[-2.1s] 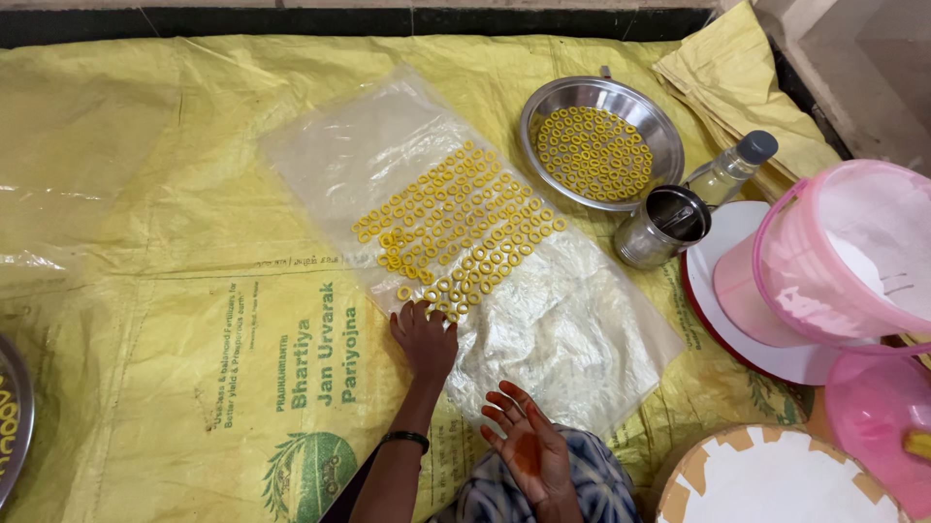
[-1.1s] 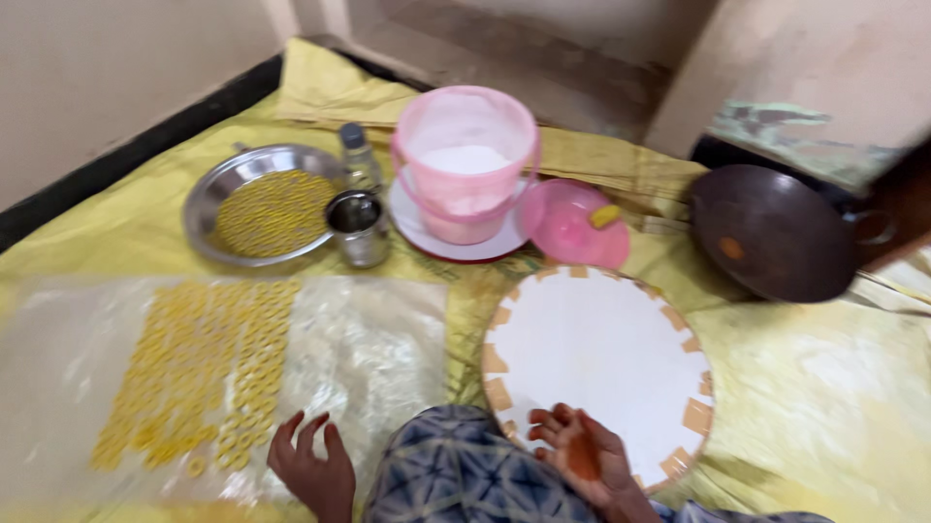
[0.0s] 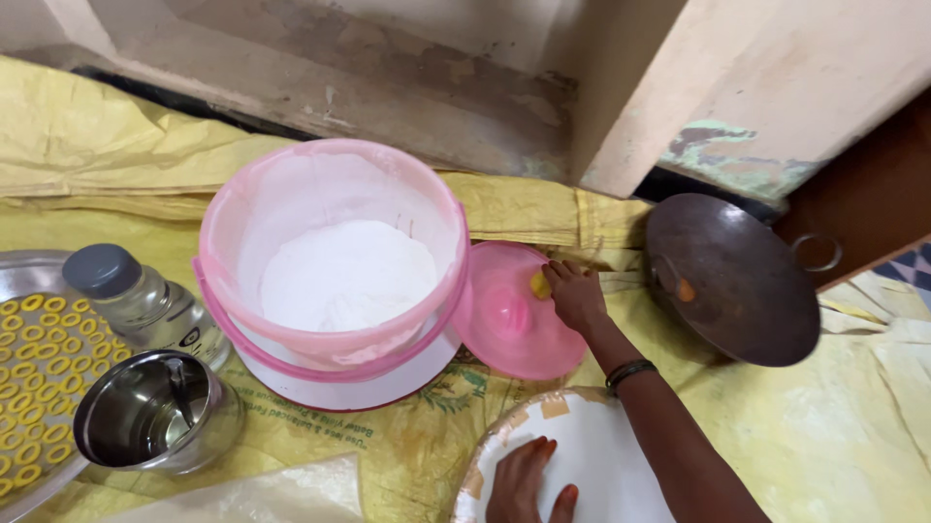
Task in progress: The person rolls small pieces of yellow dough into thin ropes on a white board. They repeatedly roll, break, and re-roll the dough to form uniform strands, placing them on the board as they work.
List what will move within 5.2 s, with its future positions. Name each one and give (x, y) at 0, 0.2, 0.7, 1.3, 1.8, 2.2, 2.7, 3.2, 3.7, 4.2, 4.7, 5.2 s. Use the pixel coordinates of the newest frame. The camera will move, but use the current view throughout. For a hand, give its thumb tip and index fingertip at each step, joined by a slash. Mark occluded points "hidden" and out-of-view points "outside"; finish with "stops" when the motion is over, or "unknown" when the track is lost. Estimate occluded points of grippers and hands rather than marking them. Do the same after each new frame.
yellow dough piece: (541, 283) (544, 280) (609, 387) outside (613, 512) (609, 504) (610, 514) outside outside hidden hidden hidden
left hand: (572, 487)/(547, 446) (565, 469)/(546, 438) (558, 460)/(532, 417) (548, 479)/(541, 451) outside outside outside outside (527, 510)/(496, 468) (553, 502)/(525, 452) stops
right hand: (555, 296)/(547, 266) (552, 286)/(548, 261) (608, 405)/(619, 372) outside/(627, 484) outside/(615, 468) outside/(613, 464) outside/(611, 475) outside/(616, 497) outside/(628, 521) (563, 420)/(569, 375) outside/(586, 496) (572, 479)/(576, 428)

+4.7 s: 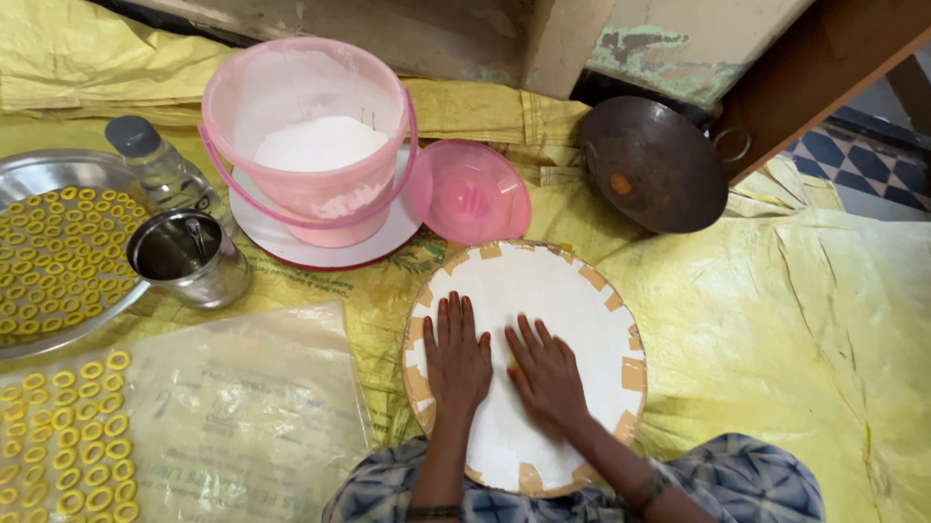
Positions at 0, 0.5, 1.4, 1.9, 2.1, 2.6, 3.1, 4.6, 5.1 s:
yellow dough piece: hidden hidden (545, 383) (526, 309) (522, 345) (570, 351) (566, 338) (525, 383) (515, 318)
right hand: (511, 368)/(510, 326) (502, 322)/(506, 284) (530, 420)/(530, 371) (514, 266)/(516, 236) (515, 330)/(511, 292) (506, 342)/(519, 306) (498, 316)/(503, 279) (523, 387)/(521, 343) (513, 270)/(521, 237)

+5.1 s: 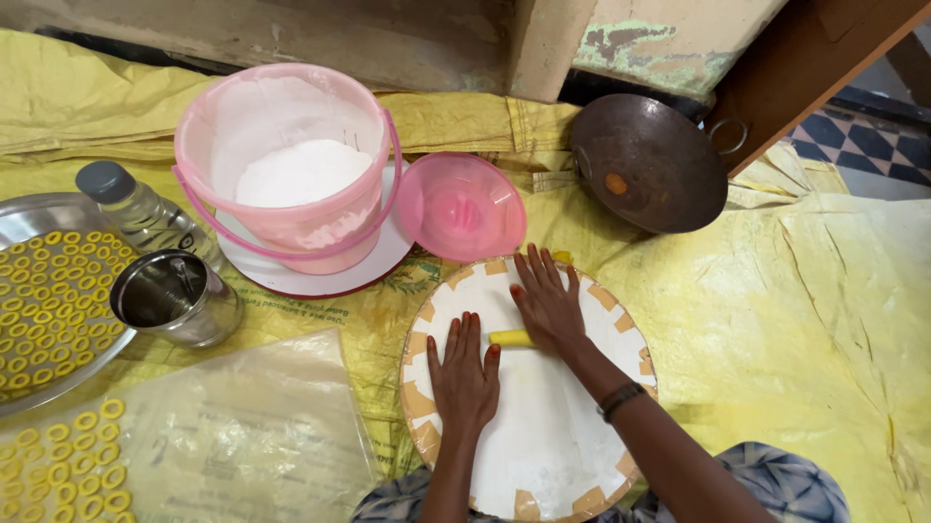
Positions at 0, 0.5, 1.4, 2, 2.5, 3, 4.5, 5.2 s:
yellow dough piece: (518, 338) (546, 405) (553, 403) (538, 335) (561, 407) (560, 344) (538, 389) (535, 384)
left hand: (495, 345)/(470, 316) (498, 346)/(473, 317) (494, 343)/(472, 315) (489, 337)/(468, 312) (475, 336)/(471, 311) (467, 335)/(467, 310) (481, 337)/(470, 312) (483, 339)/(469, 312)
right hand: (512, 288)/(519, 253) (557, 423)/(552, 373) (553, 425)/(543, 377) (493, 296)/(493, 259) (510, 441)/(517, 391) (483, 320)/(485, 281) (550, 368)/(540, 332) (547, 370)/(538, 333)

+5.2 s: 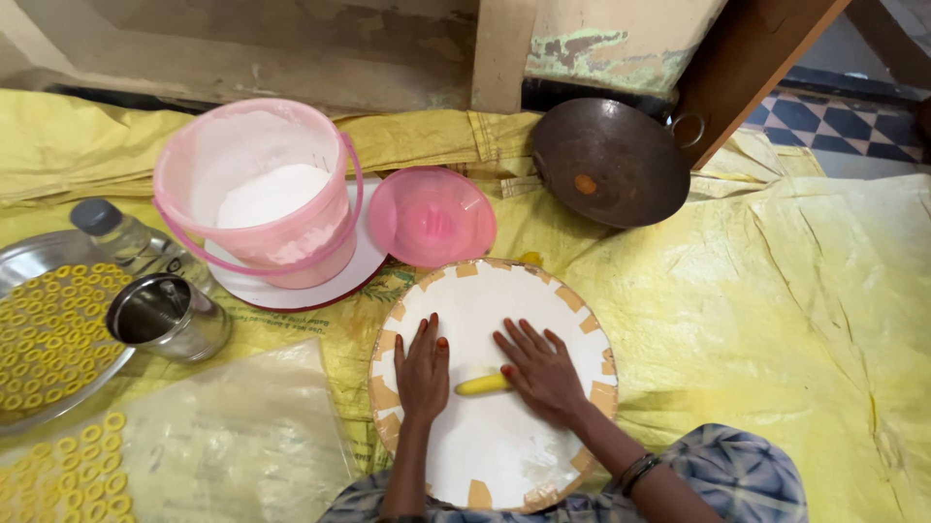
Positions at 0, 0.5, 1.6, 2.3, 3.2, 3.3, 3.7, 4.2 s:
yellow dough piece: (498, 382) (512, 384) (564, 393) (555, 394) (483, 359) (487, 369) (506, 407) (506, 407)
yellow dough piece: hidden hidden hidden hidden (566, 340) (564, 343) (504, 341) (476, 229)
left hand: (443, 340)/(434, 316) (463, 382)/(442, 356) (567, 388)/(554, 400) (571, 385)/(569, 395) (495, 365)/(469, 347) (523, 352)/(498, 335) (513, 329)/(516, 327) (471, 227)/(457, 219)
right hand: (504, 367)/(498, 332) (527, 399)/(523, 373) (571, 410)/(563, 389) (577, 388)/(566, 376) (610, 328)/(585, 319) (607, 327)/(583, 317) (616, 325)/(593, 318) (593, 325)/(577, 323)

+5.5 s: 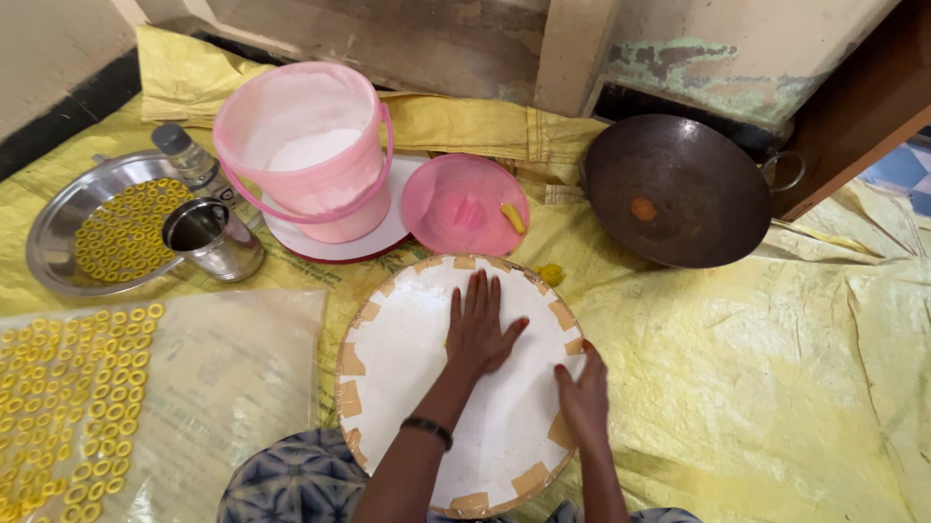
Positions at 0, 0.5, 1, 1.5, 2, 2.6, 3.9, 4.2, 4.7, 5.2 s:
yellow dough piece: hidden (449, 363) (454, 371) (460, 337) (455, 391) (497, 338) (481, 344) (468, 386) (450, 368) (455, 361)
left hand: (524, 318)/(490, 277) (518, 376)/(515, 332) (529, 385)/(512, 338) (539, 311)/(520, 268) (524, 433)/(509, 380) (514, 281)/(490, 243) (513, 302)/(488, 260) (504, 409)/(498, 357) (532, 352)/(501, 305) (538, 360)/(533, 316)

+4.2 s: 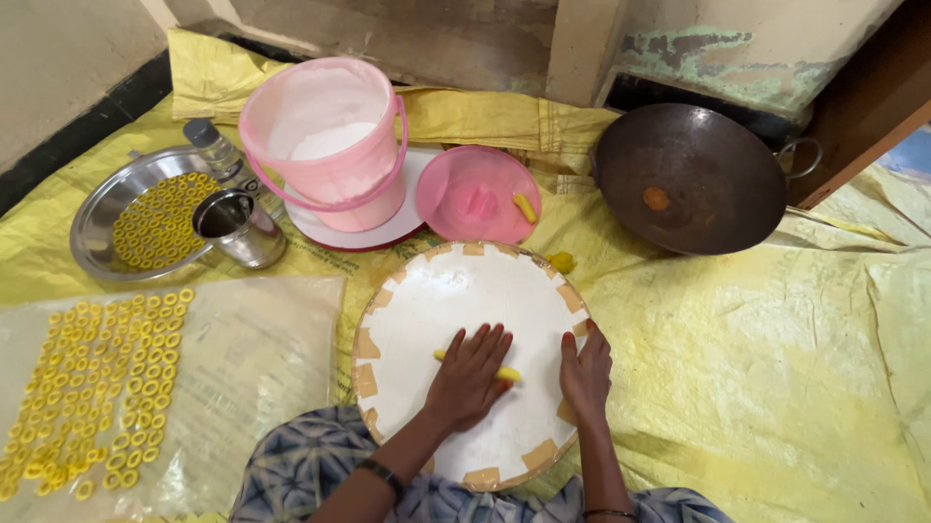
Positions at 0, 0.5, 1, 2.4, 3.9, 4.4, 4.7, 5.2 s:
yellow dough piece: (477, 365) (460, 345) (465, 340) (471, 365) (500, 349) (506, 338) (492, 377) (489, 328)
left hand: (510, 384)/(505, 335) (539, 331)/(509, 286) (544, 339)/(540, 296) (538, 381)/(530, 339) (502, 330)/(492, 289) (512, 321)/(500, 277) (510, 404)/(495, 346) (545, 290)/(514, 248)

